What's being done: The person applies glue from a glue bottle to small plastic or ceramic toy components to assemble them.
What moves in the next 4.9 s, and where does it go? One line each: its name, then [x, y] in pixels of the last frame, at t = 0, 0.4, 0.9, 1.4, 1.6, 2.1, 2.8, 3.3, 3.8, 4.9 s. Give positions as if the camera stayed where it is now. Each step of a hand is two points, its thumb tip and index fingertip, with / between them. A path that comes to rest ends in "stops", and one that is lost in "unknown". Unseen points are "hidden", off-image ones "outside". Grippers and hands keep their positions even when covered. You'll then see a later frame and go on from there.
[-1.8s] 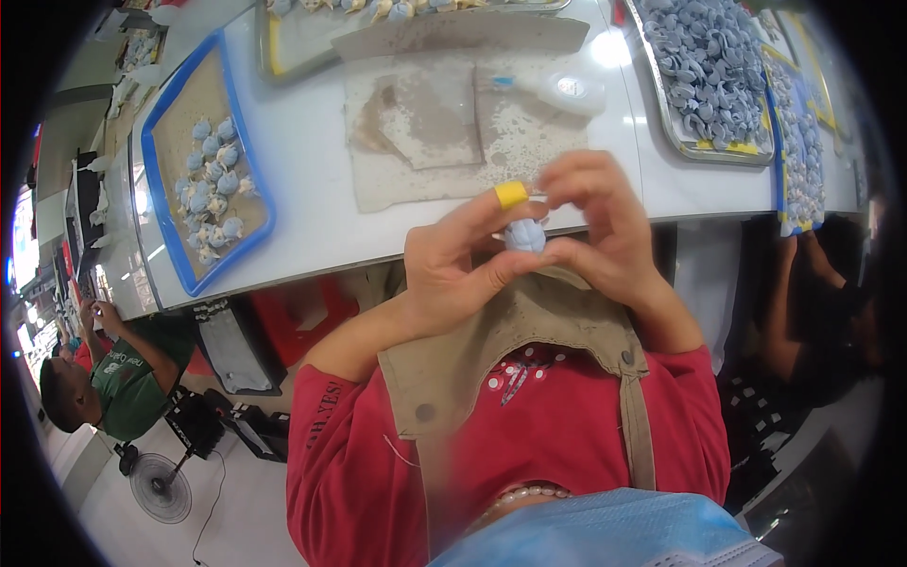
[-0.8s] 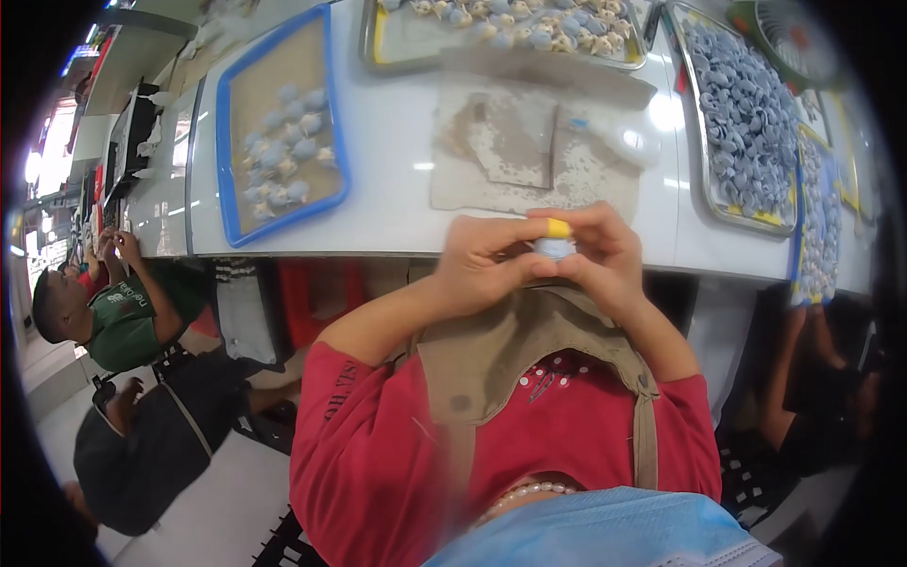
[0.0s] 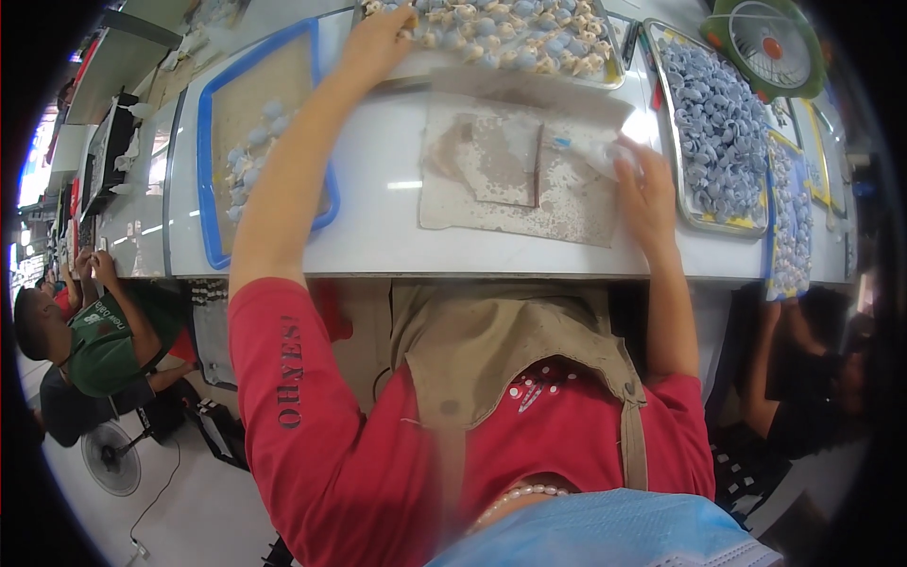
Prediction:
translucent glue bottle with blue tip: [607, 156] [619, 179] [630, 262] [619, 282] [620, 280] [626, 277] [593, 155] stops
small blue and cream toy head: hidden [393, 39] [538, 252] [531, 257] [530, 256] [531, 256] [552, 240] [568, 248] [573, 234] [570, 261]
small blue toy hair piece: hidden hidden hidden hidden hidden hidden hidden hidden [703, 164] [570, 265]
left hand: [408, 38]/[410, 21] [406, 57]/[401, 35] [541, 269]/[539, 232] [534, 275]/[529, 236] [533, 276]/[528, 237] [533, 270]/[531, 236] [551, 253]/[555, 221] [567, 261]/[569, 229] [575, 251]/[572, 212] [570, 280]/[577, 243]
right hand: [619, 163]/[624, 138] [606, 192]/[621, 179] [625, 265]/[637, 249] [605, 284]/[631, 270] [605, 281]/[631, 268] [610, 276]/[634, 265] [629, 174]/[635, 171] [706, 155]/[717, 156] [701, 170]/[710, 171] [582, 273]/[595, 248]

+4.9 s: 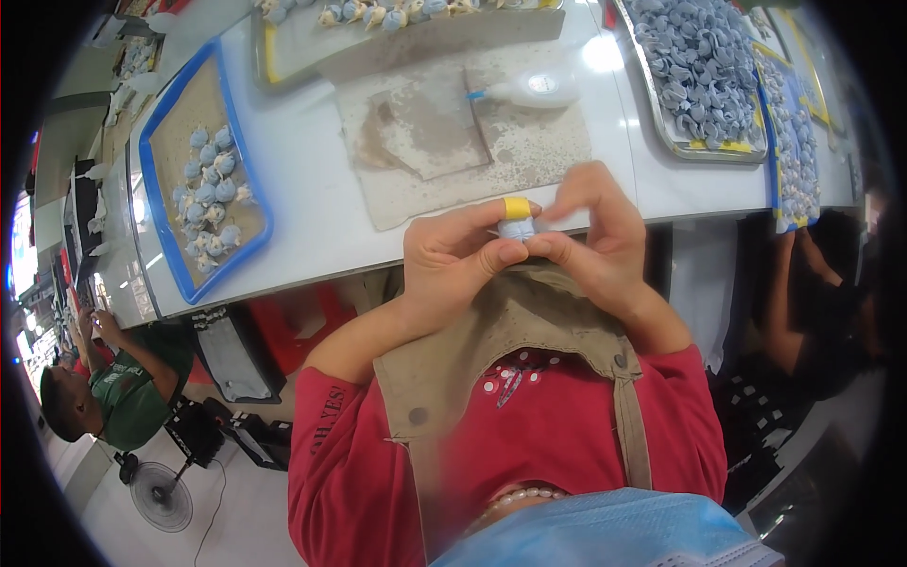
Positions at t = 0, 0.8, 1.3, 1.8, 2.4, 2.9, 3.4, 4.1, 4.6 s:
translucent glue bottle with blue tip: [536, 89] [536, 89] [536, 89] [536, 89] [610, 198] [589, 239] [598, 233] [570, 147] [538, 112]
small blue and cream toy head: [517, 227] [537, 251] [220, 197] hidden hidden hidden hidden hidden hidden
small blue toy hair piece: [517, 232] [536, 256] [218, 199] hidden hidden hidden hidden hidden hidden
small blue and cream toy head: hidden hidden hidden hidden [491, 216] [482, 226] [476, 220] [466, 214] [480, 220]
left hand: [518, 251]/[523, 203] [538, 277]/[546, 236] [239, 187]/[218, 177] [321, 17]/outside [494, 228]/[493, 190] [488, 244]/[478, 202] [484, 238]/[473, 197] [457, 219]/[463, 193] [471, 229]/[486, 195]
right hand: [536, 239]/[546, 206] [547, 268]/[540, 228] [551, 111]/[552, 91] [554, 102]/[557, 67] [611, 194]/[622, 172] [577, 241]/[606, 217] [583, 237]/[612, 214] [567, 146]/[580, 132] [683, 72]/[686, 66]

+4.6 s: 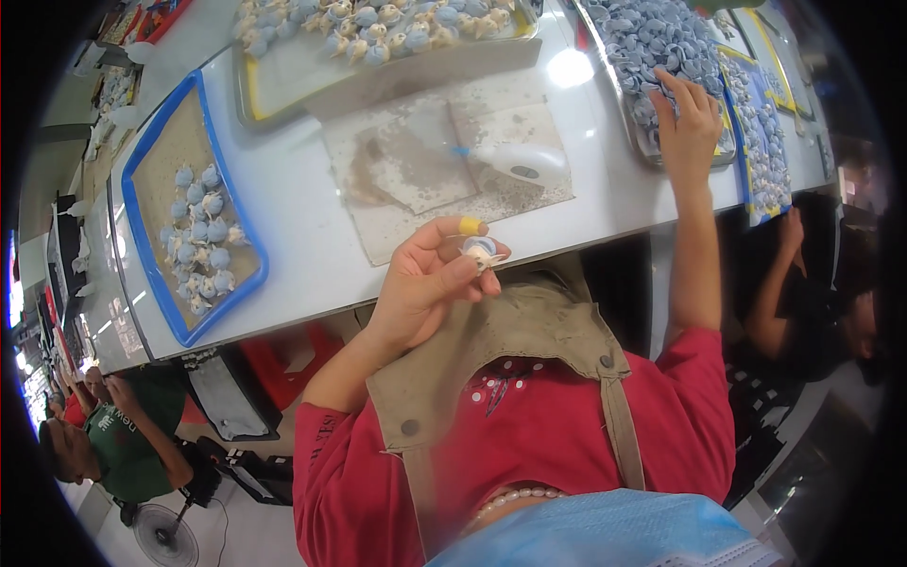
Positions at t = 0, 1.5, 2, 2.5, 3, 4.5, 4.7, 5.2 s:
small blue and cream toy head: [479, 251] [499, 236] [501, 241] [507, 238] [513, 248] [512, 255] [520, 261] [526, 280]
small blue toy hair piece: hidden [500, 241] [502, 246] [507, 245] [514, 252] [512, 259] [520, 267] [526, 285]
left hand: [472, 260]/[482, 226] [499, 252]/[495, 211] [504, 255]/[501, 216] [515, 260]/[506, 213] [521, 266]/[514, 223] [509, 273]/[512, 230] [520, 286]/[523, 237] [528, 304]/[529, 260]
right hand: [657, 91]/[659, 85] [523, 253]/[523, 236] [529, 253]/[534, 247] [532, 251]/[538, 238] [537, 254]/[546, 242] [529, 264]/[540, 224] [527, 279]/[512, 216] [531, 294]/[510, 246]

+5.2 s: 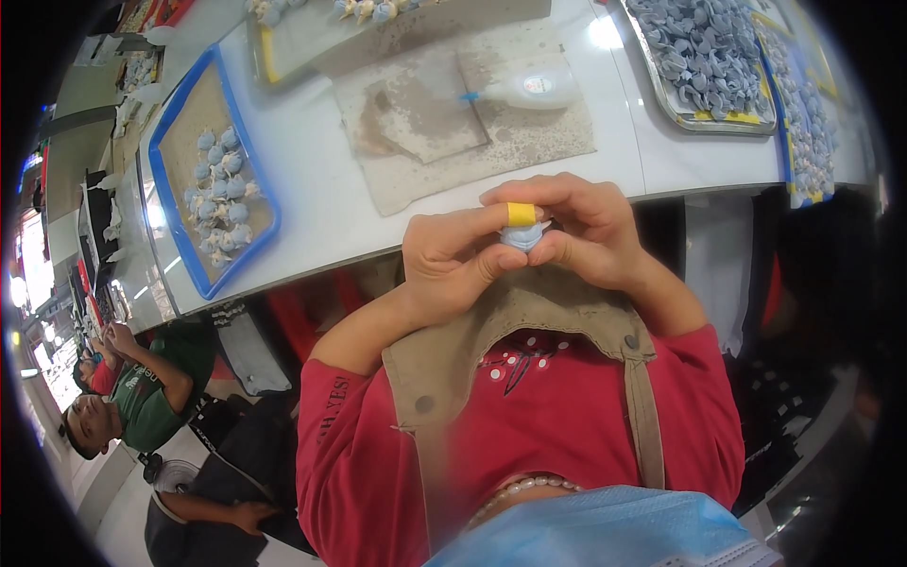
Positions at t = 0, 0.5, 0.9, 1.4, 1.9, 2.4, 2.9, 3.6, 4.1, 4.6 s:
translucent glue bottle with blue tip: [533, 89] [533, 89] [533, 89] [533, 89] [550, 112] [607, 188] [602, 223] [590, 222] [601, 184] [537, 91]
small blue and cream toy head: [523, 234] [505, 197] hidden hidden hidden hidden hidden hidden hidden hidden
small blue toy hair piece: [523, 240] [506, 200] hidden hidden hidden hidden hidden hidden hidden hidden
small blue and cream toy head: hidden hidden hidden outside [457, 177] [490, 199] [481, 206] [474, 209] [469, 204] [467, 202]
left hand: [522, 259]/[527, 211] [498, 222]/[497, 183] [201, 152]/[192, 144] [301, 7]/outside [442, 188]/[452, 145] [488, 218]/[477, 164] [491, 228]/[478, 180] [486, 229]/[470, 183] [479, 222]/[464, 177] [466, 223]/[467, 175]
right hand: [530, 250]/[506, 196] [508, 215]/[490, 160] [574, 102]/[569, 83] [569, 75]/[569, 51] [544, 128]/[558, 102] [612, 190]/[619, 165] [586, 228]/[621, 194] [569, 226]/[606, 198] [577, 183]/[604, 159] [670, 84]/[680, 72]

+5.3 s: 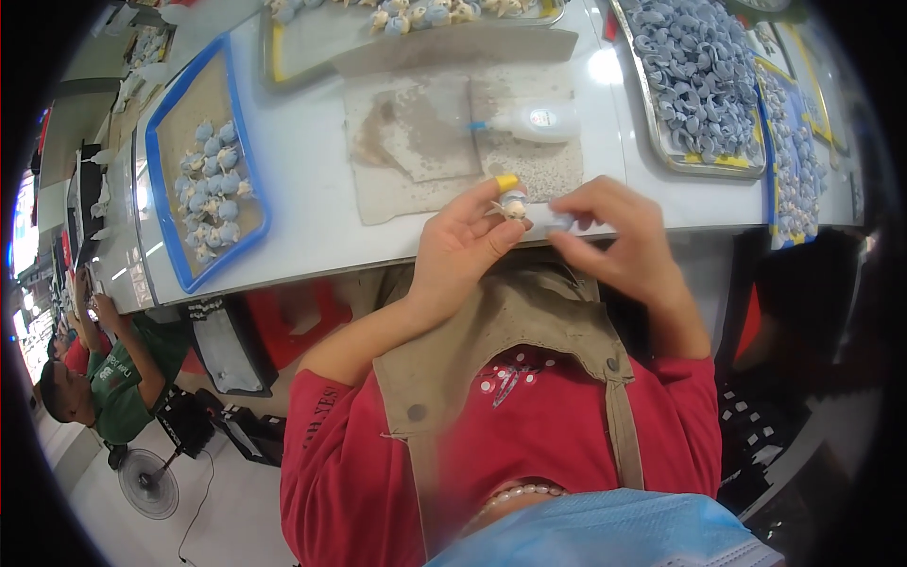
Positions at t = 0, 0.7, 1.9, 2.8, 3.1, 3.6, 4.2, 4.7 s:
translucent glue bottle with blue tip: [536, 123] [536, 123] [536, 123] [536, 123] [536, 123] [536, 123] [536, 123] [568, 152]
small blue and cream toy head: [512, 206] [483, 220] [509, 234] [519, 252] [383, 216] [221, 183] hidden hidden
small blue toy hair piece: [561, 221] [485, 225] [510, 237] [515, 256] [382, 219] [222, 186] hidden hidden
left hand: [515, 227]/[510, 179] [482, 232]/[489, 194] [501, 247]/[506, 209] [516, 272]/[523, 232] [506, 262]/[520, 243] [251, 182]/[222, 163] [369, 19]/[360, 0] [466, 229]/[460, 185]
right hand: [571, 223]/[572, 193] [508, 240]/[511, 227] [523, 246]/[535, 221] [525, 267]/[500, 218] [514, 263]/[495, 234] [499, 161]/[500, 107] [563, 121]/[567, 91] [557, 171]/[567, 150]

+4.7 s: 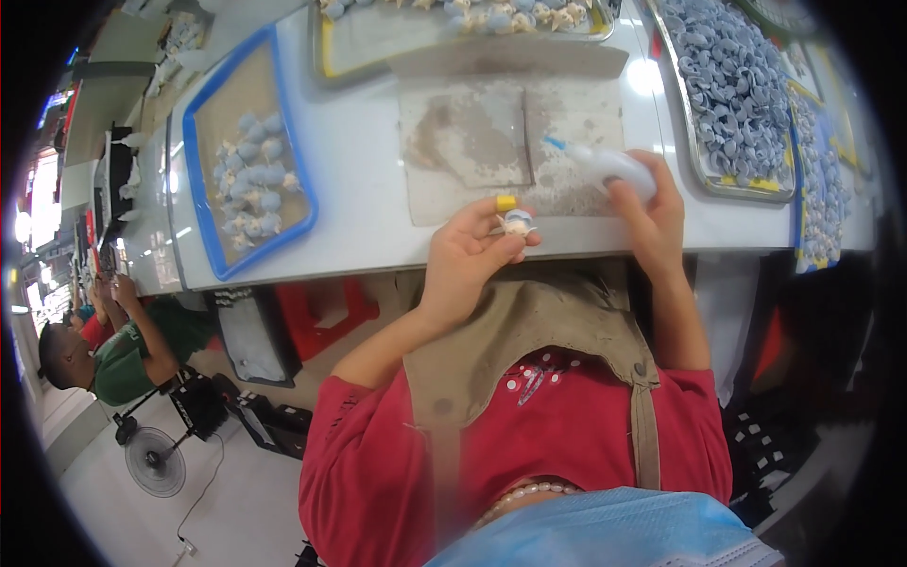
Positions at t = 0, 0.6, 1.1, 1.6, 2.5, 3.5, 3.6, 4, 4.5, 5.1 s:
translucent glue bottle with blue tip: [616, 172] [616, 270] [623, 267] [631, 201] [587, 133] stops
small blue and cream toy head: [517, 224] [515, 247] [515, 245] [515, 233] [545, 246] [542, 230] [548, 225] [550, 226] [543, 233] [568, 269]
small blue toy hair piece: hidden hidden hidden hidden hidden [780, 116] [724, 144] [554, 233] [543, 237] [566, 274]
left hand: [518, 238]/[513, 195] [522, 266]/[515, 228] [521, 260]/[513, 225] [512, 249]/[510, 213] [539, 262]/[542, 218] [543, 245]/[545, 204] [546, 242]/[546, 201] [549, 243]/[550, 196] [545, 251]/[548, 211] [562, 290]/[572, 252]
right hand: [605, 189]/[615, 169] [596, 275]/[629, 251] [606, 268]/[637, 249] [616, 204]/[638, 187] [764, 105]/[774, 105] [777, 130]/[778, 110] [728, 163]/[729, 131] [566, 251]/[563, 220] [574, 249]/[570, 237] [579, 284]/[567, 240]

